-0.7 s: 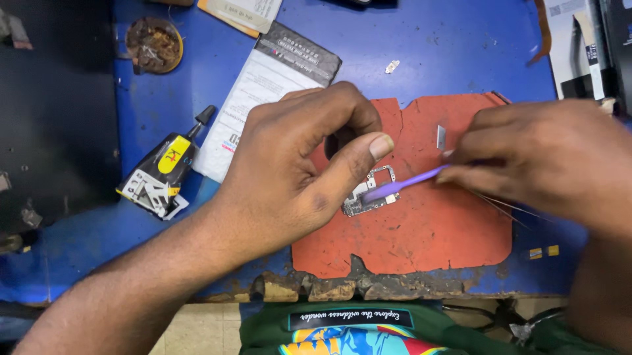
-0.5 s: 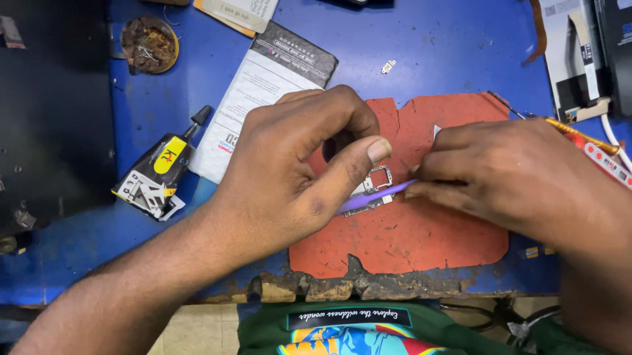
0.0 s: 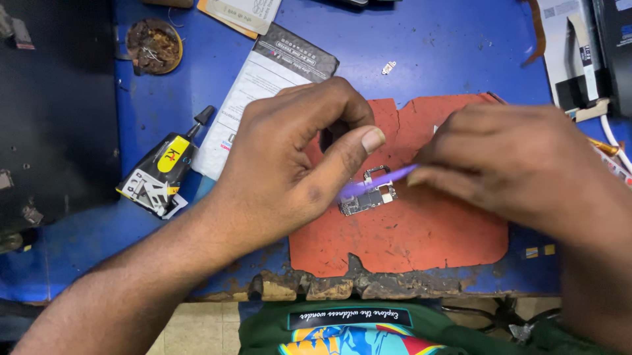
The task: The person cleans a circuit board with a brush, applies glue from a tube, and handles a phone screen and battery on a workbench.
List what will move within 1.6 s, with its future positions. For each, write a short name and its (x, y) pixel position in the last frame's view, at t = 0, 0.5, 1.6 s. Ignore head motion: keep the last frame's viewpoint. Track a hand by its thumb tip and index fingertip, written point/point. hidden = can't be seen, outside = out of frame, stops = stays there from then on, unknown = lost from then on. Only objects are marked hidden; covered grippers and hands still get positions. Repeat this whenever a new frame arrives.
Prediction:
purple toothbrush: (391, 177) (417, 158) (459, 146)
black phone screen: (617, 51) (617, 51) outside
left hand: (376, 137)/(355, 139) (382, 140)/(365, 137) (396, 162)/(387, 153)
right hand: (418, 184)/(431, 163) (469, 133)/(477, 113) (584, 79)/outside

